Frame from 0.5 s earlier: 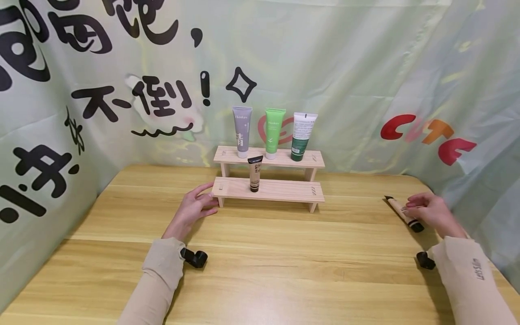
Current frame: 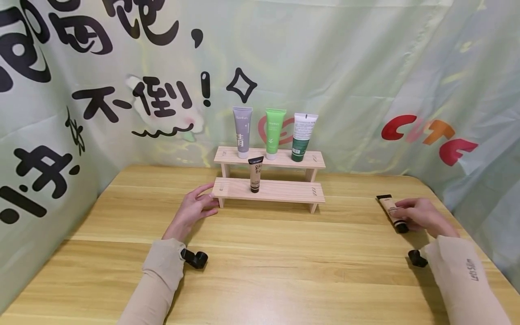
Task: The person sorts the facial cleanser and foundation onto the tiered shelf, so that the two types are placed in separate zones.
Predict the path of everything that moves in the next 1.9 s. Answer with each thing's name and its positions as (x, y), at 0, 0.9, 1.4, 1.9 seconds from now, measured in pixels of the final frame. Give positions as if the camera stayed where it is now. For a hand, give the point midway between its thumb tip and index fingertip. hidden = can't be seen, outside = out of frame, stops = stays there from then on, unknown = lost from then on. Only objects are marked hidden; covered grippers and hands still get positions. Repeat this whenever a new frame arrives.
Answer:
beige foundation tube with black cap: (392, 214) (357, 193) (341, 179) (322, 175)
right hand: (401, 209) (362, 191) (345, 179) (326, 177)

